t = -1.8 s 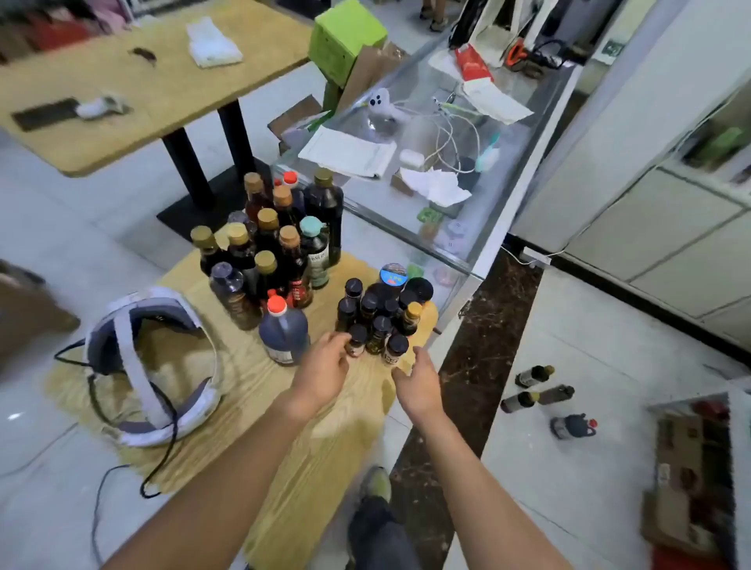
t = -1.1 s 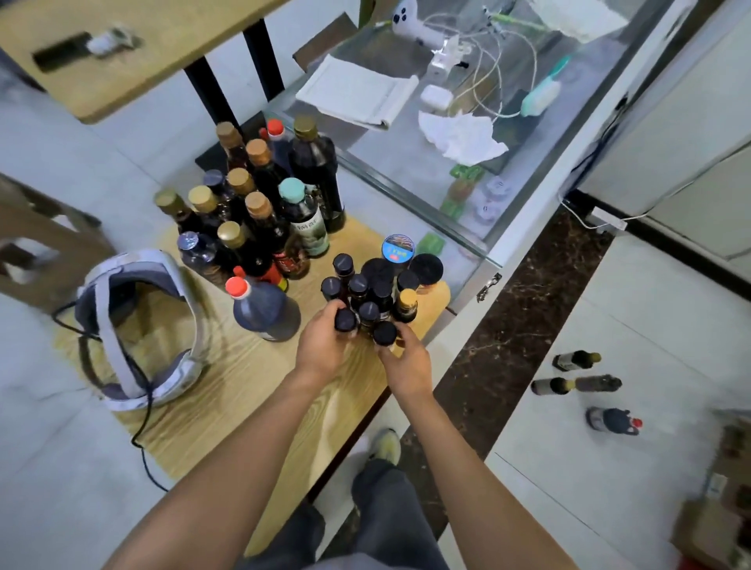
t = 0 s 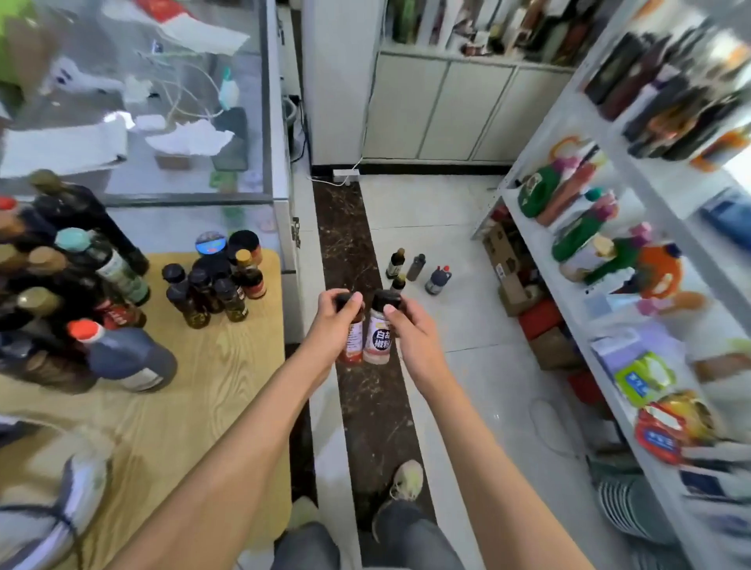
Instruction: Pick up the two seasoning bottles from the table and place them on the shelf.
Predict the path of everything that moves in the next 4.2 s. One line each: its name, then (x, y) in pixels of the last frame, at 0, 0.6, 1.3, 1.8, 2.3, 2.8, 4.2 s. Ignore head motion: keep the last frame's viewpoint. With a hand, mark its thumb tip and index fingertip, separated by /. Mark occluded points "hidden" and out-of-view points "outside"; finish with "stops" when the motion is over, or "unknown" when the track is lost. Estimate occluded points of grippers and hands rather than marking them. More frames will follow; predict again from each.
red spice shaker with black cap: (352, 331) (651, 346) outside outside outside outside outside
white pepper shaker with black cap: (380, 328) (687, 356) outside outside outside outside outside
left hand: (361, 292)/(353, 292) (648, 320)/(651, 292) outside outside outside outside outside
right hand: (388, 312)/(380, 302) (687, 333)/(672, 312) outside outside outside outside outside

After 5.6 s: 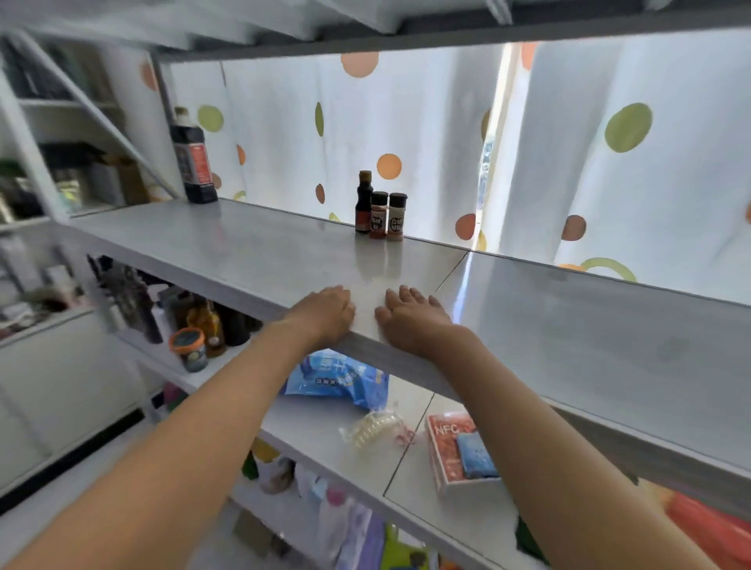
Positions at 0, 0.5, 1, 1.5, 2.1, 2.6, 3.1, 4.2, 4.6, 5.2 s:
left hand: (351, 302)/(347, 302) (256, 458)/(264, 377) unknown
right hand: (382, 306)/(390, 287) (305, 451)/(310, 383) unknown

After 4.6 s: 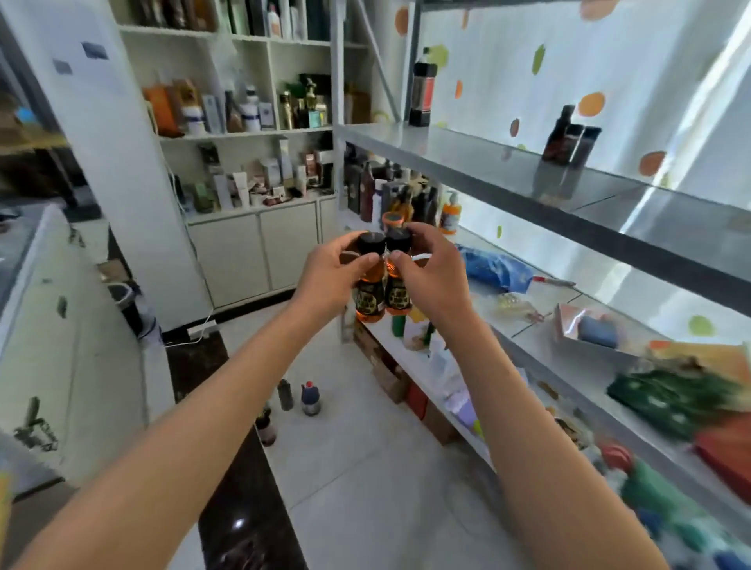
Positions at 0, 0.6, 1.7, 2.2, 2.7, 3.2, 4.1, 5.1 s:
amber oil bottle with black cap: (370, 279) (528, 179) (521, 146) (529, 146) (544, 138) (548, 136) (547, 137) (568, 123)
amber oil bottle with black cap: (398, 273) (555, 181) (536, 146) (543, 148) (556, 139) (561, 138) (560, 139) (579, 127)
left hand: (375, 255)/(376, 234) (540, 158)/(550, 142) (528, 143)/(531, 125) (522, 166)/(520, 158) (539, 154)/(536, 152) (542, 155)/(543, 153) (531, 157)/(530, 157) (509, 196)/(504, 186)
right hand: (392, 251)/(401, 226) (560, 160)/(567, 143) (541, 132)/(552, 121) (538, 156)/(549, 148) (553, 149)/(554, 145) (555, 153)/(558, 149) (548, 158)/(557, 160) (519, 202)/(523, 188)

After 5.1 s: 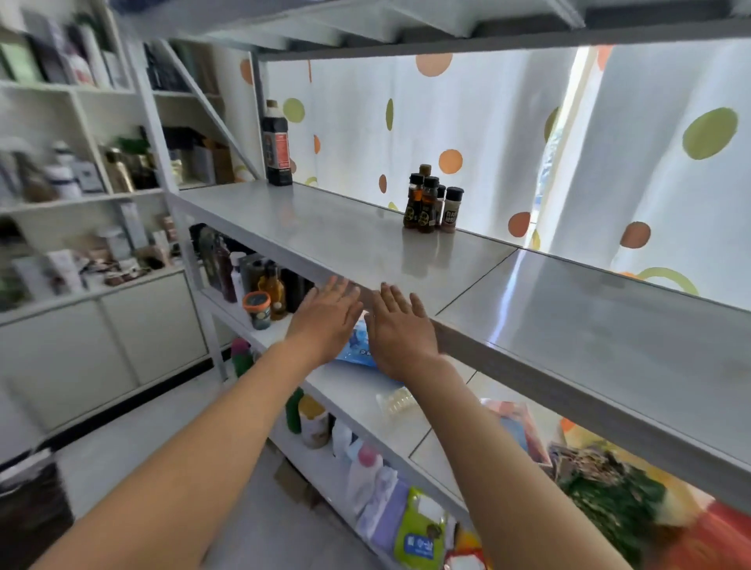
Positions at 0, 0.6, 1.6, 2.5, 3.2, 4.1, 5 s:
dark sauce bottle with black cap and white label: hidden hidden hidden hidden hidden outside (323, 342)
dark sauce bottle with gold cap and red label: hidden hidden hidden hidden hidden outside (359, 351)
left hand: (359, 301)/(355, 281) outside unknown
right hand: (371, 311)/(377, 285) outside unknown

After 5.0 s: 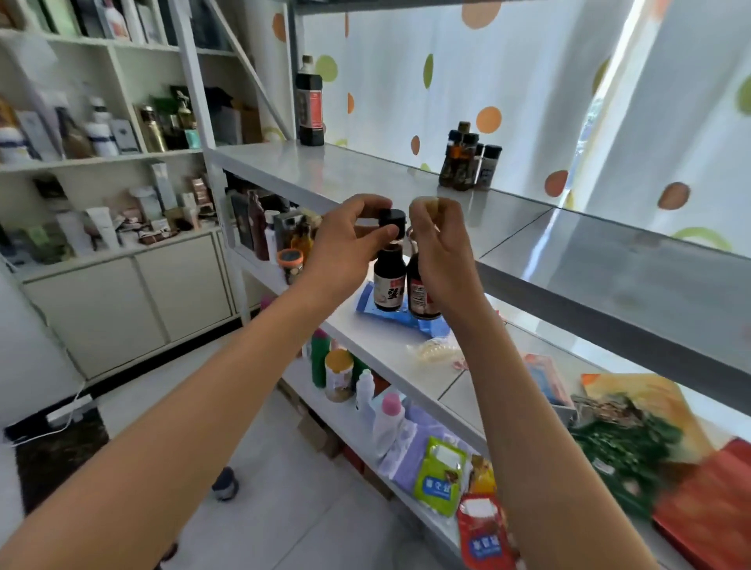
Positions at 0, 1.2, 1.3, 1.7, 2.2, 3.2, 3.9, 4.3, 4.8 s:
dark sauce bottle with black cap and white label: (390, 263) (431, 168) (432, 168) (436, 170) (439, 162) stops
dark sauce bottle with gold cap and red label: (424, 270) (449, 169) (449, 168) (457, 169) (472, 161) (482, 163) stops
left hand: (393, 225)/(391, 202) (435, 154)/(440, 137) (433, 168)/(439, 138) (436, 178)/(435, 168) (438, 171)/(438, 163) (436, 172)/(437, 159) (430, 193)/(419, 183) (408, 202)/(403, 191) (374, 289)/(363, 259)
right hand: (418, 204)/(417, 210) (453, 140)/(454, 140) (450, 151)/(454, 148) (455, 184)/(464, 151) (468, 176)/(483, 142) (474, 178)/(492, 170) (467, 202)/(473, 209) (443, 216)/(460, 210) (423, 270)/(438, 252)

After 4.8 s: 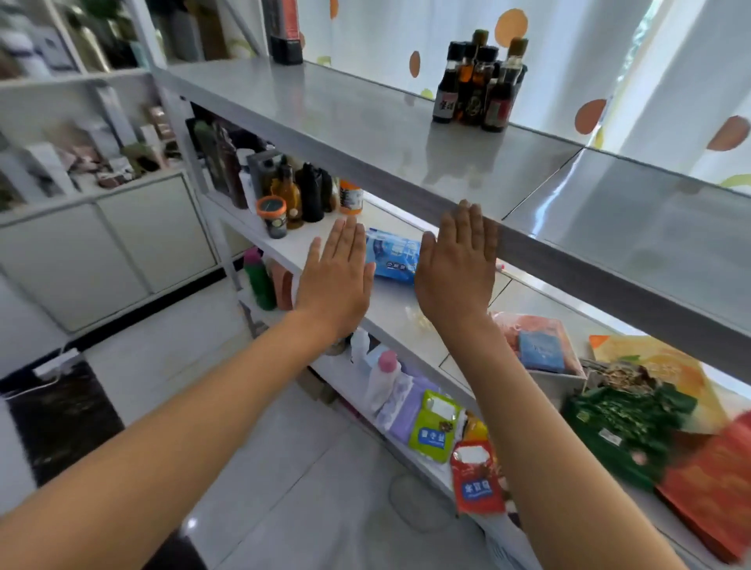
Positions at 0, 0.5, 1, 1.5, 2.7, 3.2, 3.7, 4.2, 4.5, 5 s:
amber oil bottle with black cap: hidden hidden outside outside outside hidden hidden hidden outside (365, 320)
amber oil bottle with black cap: hidden hidden outside outside outside hidden hidden hidden outside (441, 327)
left hand: (370, 259)/(356, 221) (90, 436)/(45, 391) unknown
right hand: (432, 236)/(450, 211) (112, 418)/(125, 362) unknown

